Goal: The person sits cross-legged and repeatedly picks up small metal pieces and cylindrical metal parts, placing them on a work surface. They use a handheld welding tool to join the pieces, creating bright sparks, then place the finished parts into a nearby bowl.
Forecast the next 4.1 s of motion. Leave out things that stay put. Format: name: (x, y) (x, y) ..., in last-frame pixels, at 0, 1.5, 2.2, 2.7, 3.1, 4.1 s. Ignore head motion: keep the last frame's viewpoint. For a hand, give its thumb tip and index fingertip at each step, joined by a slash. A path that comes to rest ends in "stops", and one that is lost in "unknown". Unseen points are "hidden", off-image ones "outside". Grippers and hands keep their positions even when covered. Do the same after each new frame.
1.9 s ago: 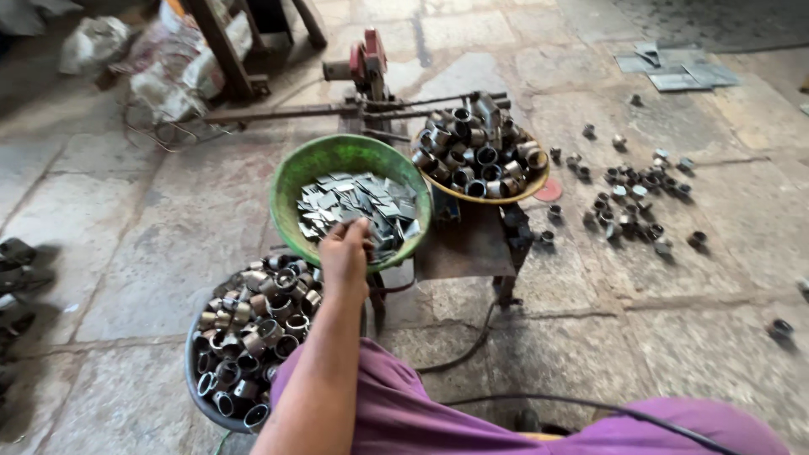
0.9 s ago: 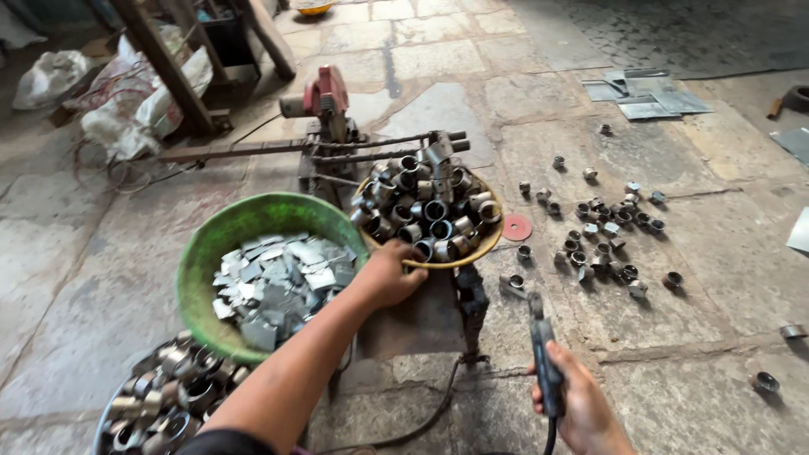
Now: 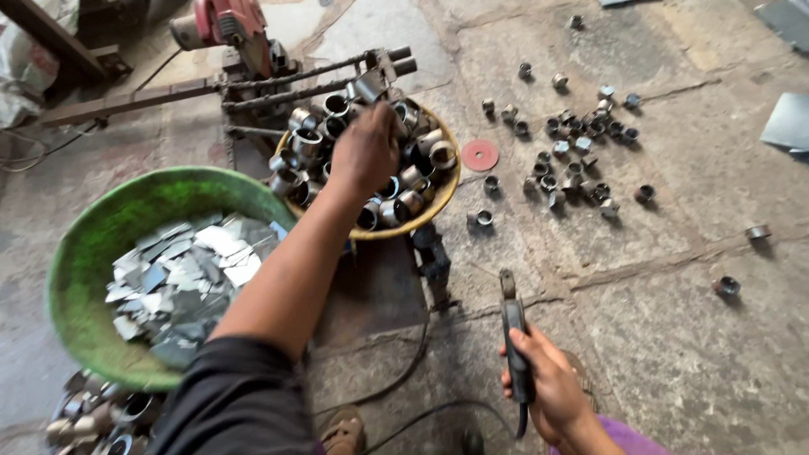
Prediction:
black welding electrode holder: (516, 341) (496, 341) (494, 344) (487, 343) (499, 347) (496, 348)
left hand: (390, 139)/(387, 124) (394, 298)/(393, 282) (393, 302)/(394, 287) (389, 293)/(381, 276) (296, 278)/(289, 255) (282, 280)/(291, 265)
right hand: (520, 337)/(508, 327) (489, 342)/(488, 329) (488, 345)/(489, 327) (478, 346)/(481, 331) (493, 342)/(494, 341) (485, 348)/(491, 349)

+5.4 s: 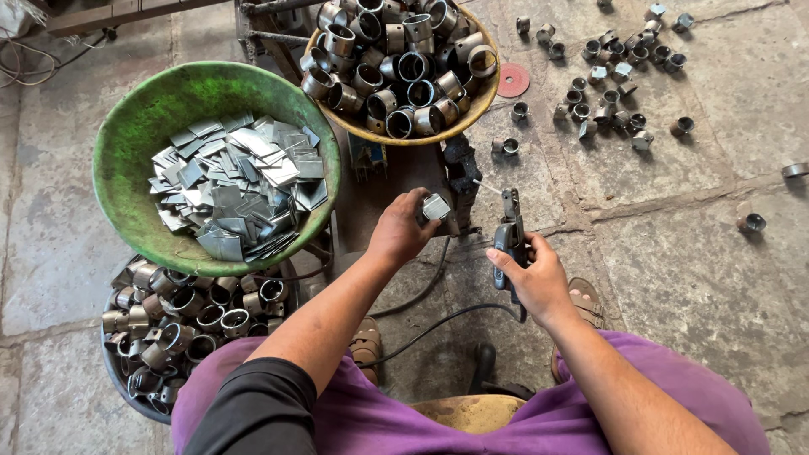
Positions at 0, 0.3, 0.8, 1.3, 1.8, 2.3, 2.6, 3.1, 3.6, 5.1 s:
black welding electrode holder: (511, 243) (509, 244) (497, 240) (488, 247) (486, 246) (485, 245) (485, 246) (484, 245) (484, 245) (488, 251)
left hand: (437, 223)/(425, 192) (437, 224)/(425, 190) (438, 222)/(431, 211) (438, 229)/(430, 217) stops
right hand: (491, 253)/(508, 242) (487, 257)/(511, 242) (471, 270)/(508, 229) (468, 280)/(499, 239) stops

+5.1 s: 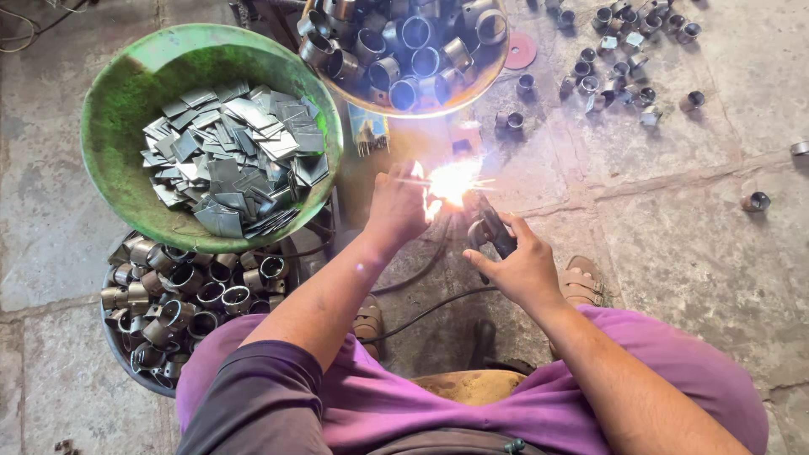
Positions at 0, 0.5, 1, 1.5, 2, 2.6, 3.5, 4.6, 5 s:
black welding electrode holder: (492, 227) (519, 210) (460, 253) (461, 250) (477, 231) (561, 202) (641, 200) (579, 207) (574, 215)
short steel tube sleeve: (438, 192) (438, 192) (438, 192) hidden hidden (440, 193) (614, 102) (643, 121) (643, 121)
small square metal plate: hidden hidden (445, 189) hidden hidden (440, 187) (616, 95) (639, 117) (639, 117)
left hand: (435, 202)/(429, 192) (437, 204)/(438, 177) (397, 125)/(393, 100) (394, 131)/(388, 103) (399, 136)/(391, 110) (437, 215)/(449, 152) (483, 93)/(475, 56) (428, 180)/(431, 169) (431, 189)/(426, 167)
right hand: (468, 255)/(499, 217) (502, 221)/(523, 199) (467, 267)/(470, 241) (462, 265)/(467, 239) (480, 245)/(488, 223) (576, 208)/(571, 192) (659, 207)/(640, 193) (585, 213)/(584, 196) (582, 217)/(580, 204)

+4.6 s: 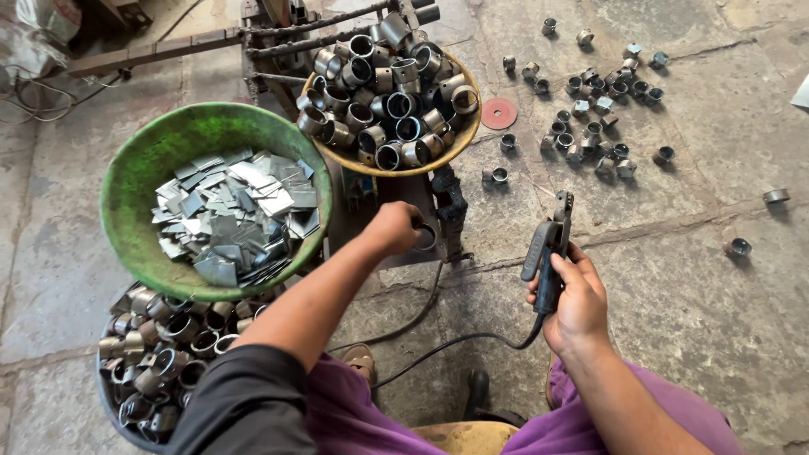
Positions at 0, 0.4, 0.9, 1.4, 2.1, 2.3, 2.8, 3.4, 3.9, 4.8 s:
black welding electrode holder: (552, 253) (550, 260) (540, 262) (536, 268) (514, 266) (517, 266) (514, 267) (489, 278) (475, 284) (473, 284)
left hand: (417, 233)/(420, 222) (420, 240)/(415, 221) (300, 231)/(298, 209) (292, 218)/(307, 202) (420, 252)/(418, 229) (422, 255)/(423, 230) (420, 256)/(419, 230) (416, 258)/(423, 245) (412, 265)/(424, 247) (412, 264)/(425, 246)
right hand: (558, 258)/(557, 242) (556, 262)/(555, 249) (547, 267)/(546, 251) (540, 271)/(543, 254) (520, 269)/(522, 254) (520, 270)/(526, 253) (517, 273)/(520, 256) (467, 318)/(501, 270) (459, 322)/(486, 271) (457, 321)/(485, 273)

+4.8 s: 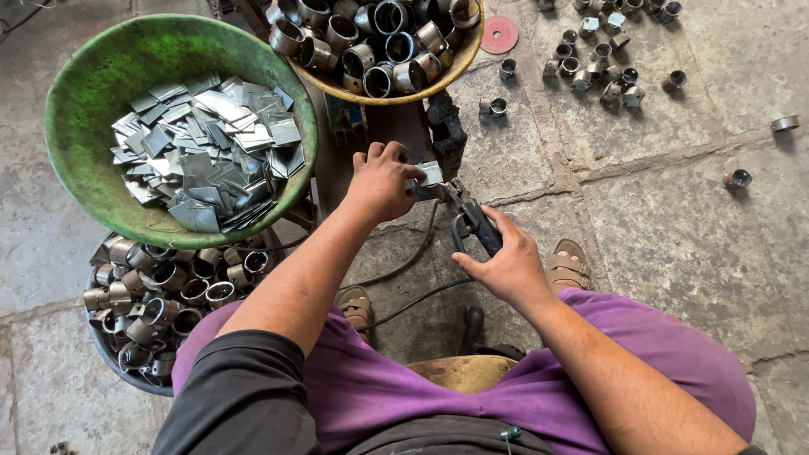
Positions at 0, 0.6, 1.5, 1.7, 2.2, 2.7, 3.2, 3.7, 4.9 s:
black welding electrode holder: (474, 220) (474, 222) (474, 221) (473, 222) (471, 223) (476, 231) (737, 186) (645, 182) (619, 179)
small square metal plate: (429, 173) (428, 175) (428, 175) (427, 175) (427, 176) (416, 177) (398, 178) stops
left hand: (408, 199)/(421, 180) (408, 200)/(422, 181) (407, 201)/(422, 182) (406, 198)/(423, 181) (407, 199)/(422, 182) (419, 197)/(415, 164) (358, 220)/(351, 200) (411, 406)/(370, 418) (408, 418)/(412, 398)
right hand: (456, 259)/(486, 207) (455, 259)/(485, 208) (456, 259)/(486, 207) (455, 261)/(484, 209) (455, 262)/(483, 209) (455, 260)/(480, 206) (759, 147)/(738, 170) (627, 171)/(632, 179) (597, 177)/(602, 180)

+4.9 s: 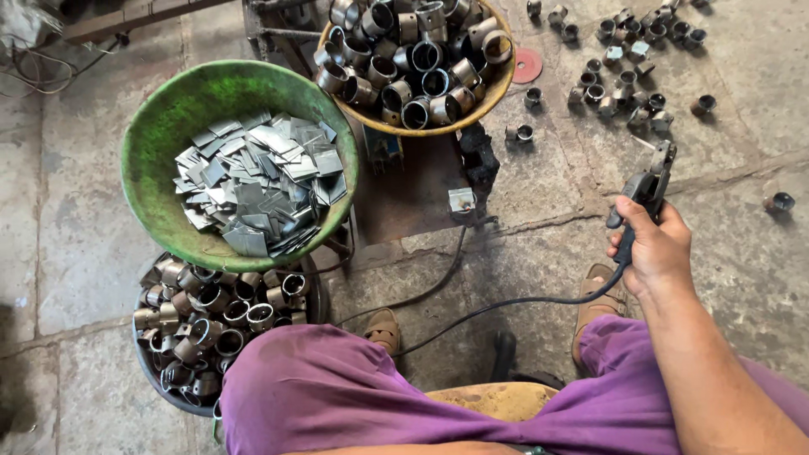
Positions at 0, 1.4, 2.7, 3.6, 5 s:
black welding electrode holder: (643, 202) (606, 208) (592, 212) (548, 223) (512, 247)
left hand: (465, 418)/(470, 398) (446, 225)/(450, 190) (439, 219)/(442, 166) (446, 216)/(442, 165) (448, 216)/(446, 184)
right hand: (621, 201)/(626, 203) (585, 213)/(592, 214) (568, 220)/(578, 214) (522, 250)/(547, 225) (495, 282)/(526, 238)

